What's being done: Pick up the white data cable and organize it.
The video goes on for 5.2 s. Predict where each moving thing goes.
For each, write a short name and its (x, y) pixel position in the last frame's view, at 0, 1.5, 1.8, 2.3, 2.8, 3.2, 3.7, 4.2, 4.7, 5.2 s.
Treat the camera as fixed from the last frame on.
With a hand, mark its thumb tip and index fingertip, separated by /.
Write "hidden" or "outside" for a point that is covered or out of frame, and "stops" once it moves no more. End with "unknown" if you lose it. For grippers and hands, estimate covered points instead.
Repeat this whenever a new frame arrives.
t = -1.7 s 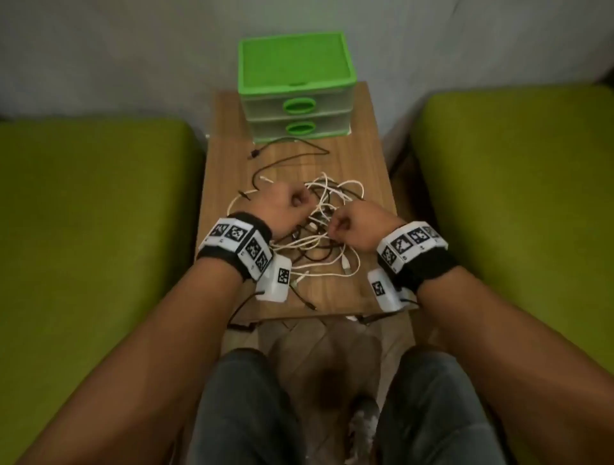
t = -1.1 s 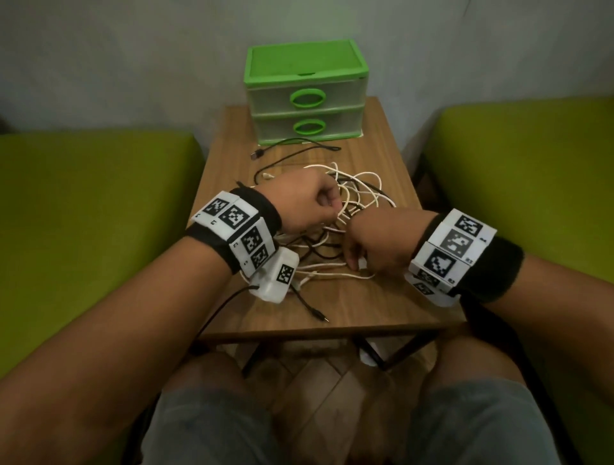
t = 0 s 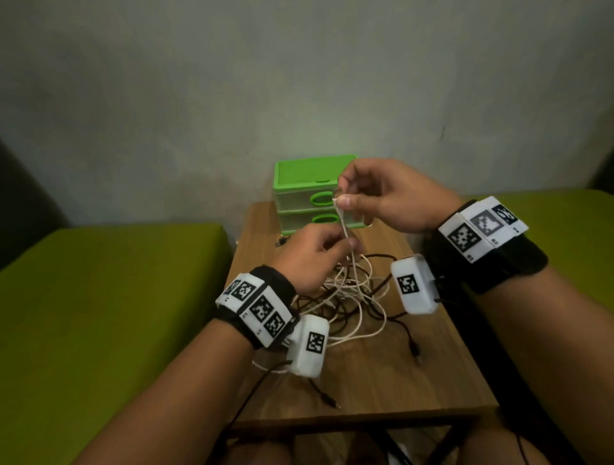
white data cable: (347, 235) (296, 186) (329, 213) (321, 234) (321, 245) (338, 246) (317, 237) (321, 233) (302, 256) (272, 257)
left hand: (358, 240)/(361, 252) (211, 102)/(239, 112) (289, 166)/(298, 179) (303, 185)/(312, 208) (271, 207)/(282, 202) (315, 223)/(313, 249) (265, 204)/(272, 200) (332, 209)/(331, 223) (289, 187)/(288, 207) (278, 188)/(297, 202)
right hand: (335, 202)/(339, 197) (362, 279)/(369, 298) (352, 252)/(359, 277) (332, 245)/(339, 270) (350, 255)/(361, 283) (349, 260)/(362, 284) (353, 257)/(365, 284) (337, 221)/(347, 248) (347, 232)/(350, 213) (278, 188)/(269, 185)

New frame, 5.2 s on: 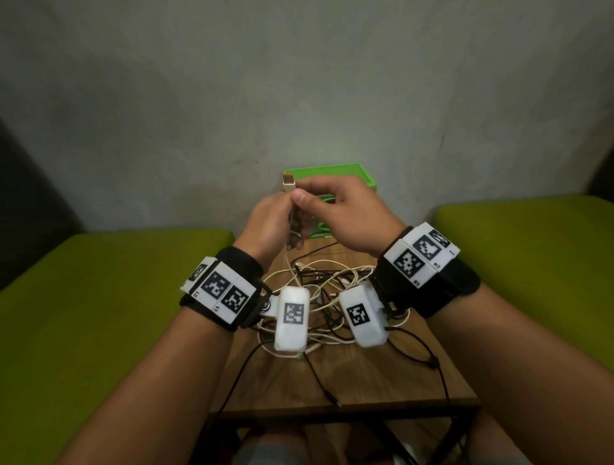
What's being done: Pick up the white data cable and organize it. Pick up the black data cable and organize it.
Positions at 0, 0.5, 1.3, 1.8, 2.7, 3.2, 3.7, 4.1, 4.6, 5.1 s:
white data cable: (290, 254) (267, 234) (331, 238) (294, 179) (323, 224) (300, 280) (248, 272) (239, 279) (256, 274) (286, 280)
black data cable: (317, 249) (317, 249) (317, 249) (317, 249) (317, 249) (317, 249) (317, 249) (270, 261) (305, 255) (337, 285)
left hand: (294, 193)/(310, 205) (227, 122)/(239, 156) (341, 210)/(319, 213) (230, 151)/(212, 154) (252, 195)/(243, 196) (282, 195)/(265, 217) (225, 188)/(235, 208) (227, 197)/(233, 219) (259, 206)/(258, 212) (305, 201)/(309, 202)
right hand: (296, 192)/(286, 189) (280, 270)/(300, 295) (334, 217)/(341, 233) (372, 211)/(387, 233) (444, 154)/(453, 161) (359, 238)/(360, 227) (307, 262)/(305, 248) (300, 256)/(306, 251) (313, 210)/(288, 210) (316, 206)/(310, 192)

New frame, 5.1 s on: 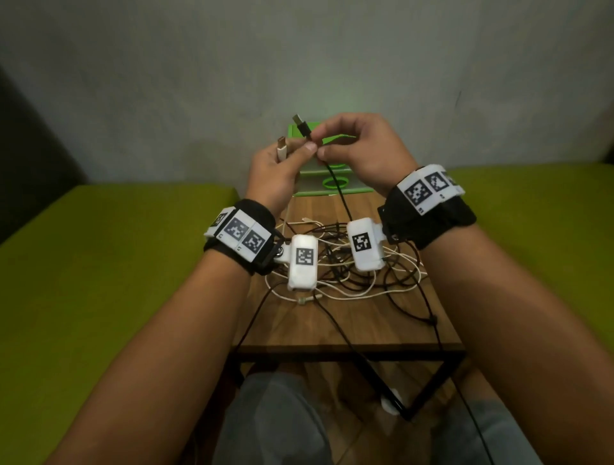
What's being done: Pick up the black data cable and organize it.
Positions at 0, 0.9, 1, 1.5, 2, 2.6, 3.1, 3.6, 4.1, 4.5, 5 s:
white data cable: (288, 228) (260, 196) (315, 230) (294, 236) (335, 244) (329, 243) (315, 240) (339, 219) (331, 247) (310, 242) (294, 236)
black data cable: (338, 187) (295, 171) (311, 185) (304, 140) (326, 193) (332, 195) (317, 117) (335, 172) (335, 188) (302, 222) (301, 172)
left hand: (310, 149)/(313, 150) (225, 89)/(235, 112) (285, 116)/(287, 134) (234, 109)/(241, 126) (327, 151)/(334, 165) (331, 152)/(328, 159) (251, 109)/(259, 119) (257, 139)/(259, 131) (308, 138)/(316, 154) (265, 127)/(277, 125) (248, 94)/(276, 119)
right hand: (321, 153)/(315, 139) (331, 171)/(338, 194) (331, 159)/(338, 183) (359, 154)/(377, 184) (329, 160)/(311, 167) (344, 152)/(351, 174) (369, 148)/(372, 172) (462, 137)/(452, 150) (365, 150)/(365, 168) (449, 185)/(452, 171) (297, 157)/(306, 186)

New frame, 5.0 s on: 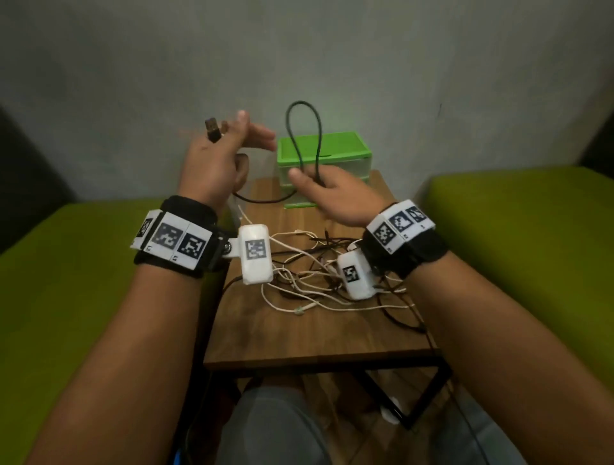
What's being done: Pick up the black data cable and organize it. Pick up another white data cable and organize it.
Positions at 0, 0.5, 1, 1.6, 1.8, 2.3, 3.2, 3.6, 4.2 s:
white data cable: (288, 247) (299, 262) (303, 215) (295, 267) (294, 273) (313, 277) (344, 268) (351, 244) (350, 249)
black data cable: (293, 187) (300, 217) (303, 211) (290, 263) (289, 269) (303, 272) (296, 232) (309, 219) (314, 220)
white data cable: (332, 276) (332, 276) (332, 276) (332, 276) (332, 276) (343, 220) (349, 198) (335, 198) (339, 155)
left hand: (239, 112)/(267, 135) (228, 107)/(227, 156) (177, 134)/(206, 165) (242, 168)/(236, 190) (255, 174)/(250, 196) (289, 173)/(281, 193) (332, 170)/(329, 173) (319, 146)/(323, 154) (319, 142)/(331, 155)
right hand: (288, 171)/(298, 198) (298, 183)/(308, 171) (355, 205)/(388, 242) (357, 244)/(363, 239) (356, 247)/(365, 243) (347, 216)/(346, 221) (327, 190)/(327, 189) (328, 168)/(323, 161) (327, 166)/(326, 182)

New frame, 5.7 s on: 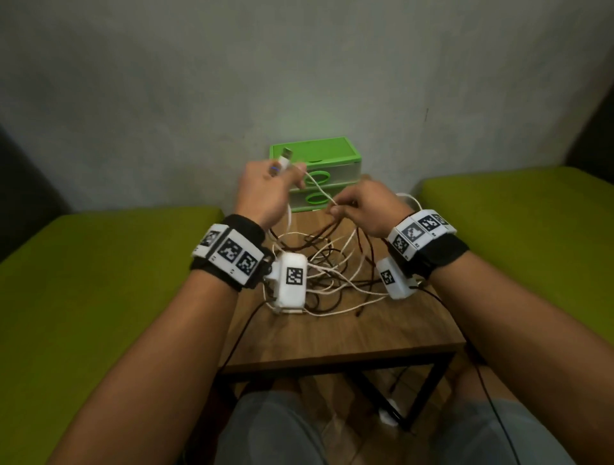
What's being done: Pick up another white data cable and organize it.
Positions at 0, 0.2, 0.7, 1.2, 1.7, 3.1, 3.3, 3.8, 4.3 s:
white data cable: (331, 273) (301, 223) (326, 280) (335, 278) (332, 285) (306, 246) (316, 280) (317, 271) (273, 219)
black data cable: (278, 242) (291, 226) (278, 225) (265, 225) (253, 225) (273, 227) (293, 256) (288, 255) (272, 209)
white data cable: (319, 190) (291, 177) (319, 201) (312, 189) (315, 185) (180, 76) (276, 144) (317, 221) (277, 215)
left hand: (306, 164)/(304, 189) (222, 106)/(232, 134) (321, 179)/(300, 192) (291, 166)/(284, 171) (276, 143)/(278, 149) (222, 78)/(235, 100) (269, 120)/(277, 140) (249, 117)/(267, 141) (185, 95)/(206, 127)
right hand: (329, 212)/(333, 217) (343, 231)/(363, 237) (327, 210)/(333, 213) (331, 219)/(348, 228) (328, 206)/(339, 226) (340, 248)/(335, 243) (312, 191)/(313, 159) (411, 184)/(427, 184) (299, 207)/(327, 244)

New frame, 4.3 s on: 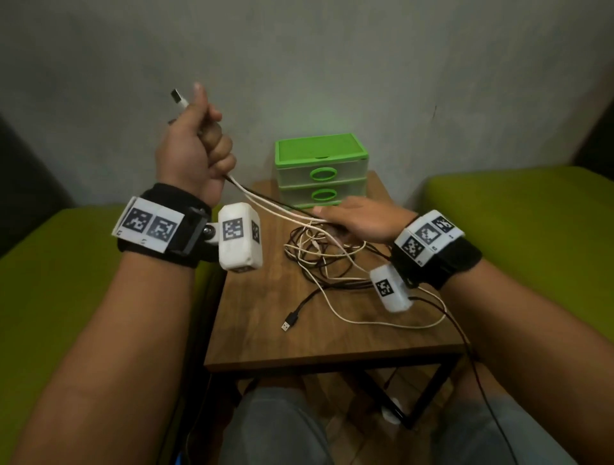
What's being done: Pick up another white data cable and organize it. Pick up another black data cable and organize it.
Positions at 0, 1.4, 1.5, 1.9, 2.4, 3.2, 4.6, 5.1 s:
white data cable: (283, 216) (291, 274) (292, 283) (307, 292) (327, 291) (311, 281) (330, 300) (324, 273)
black data cable: (283, 205) (282, 256) (285, 267) (288, 263) (298, 268) (296, 267) hidden (282, 247)
white data cable: (288, 211) (287, 302) (287, 310) (307, 315) (327, 316) (313, 291) (333, 315) (323, 288)
black data cable: (328, 267) (328, 267) (328, 267) (312, 255) (329, 247) (312, 213) (366, 190) (311, 196)
left hand: (197, 86)/(218, 119) (239, 134)/(224, 163) (250, 138)/(233, 172) (276, 165)/(259, 192) (310, 192)/(308, 200) (271, 147)/(269, 174) (332, 188)/(319, 217) (282, 167)/(290, 179)
right hand: (309, 203)/(338, 241) (303, 300)/(293, 291) (302, 314)/(307, 304) (296, 246)/(306, 255) (304, 204)/(306, 222) (318, 222)/(320, 242) (327, 199)/(332, 218) (328, 227)/(338, 242)

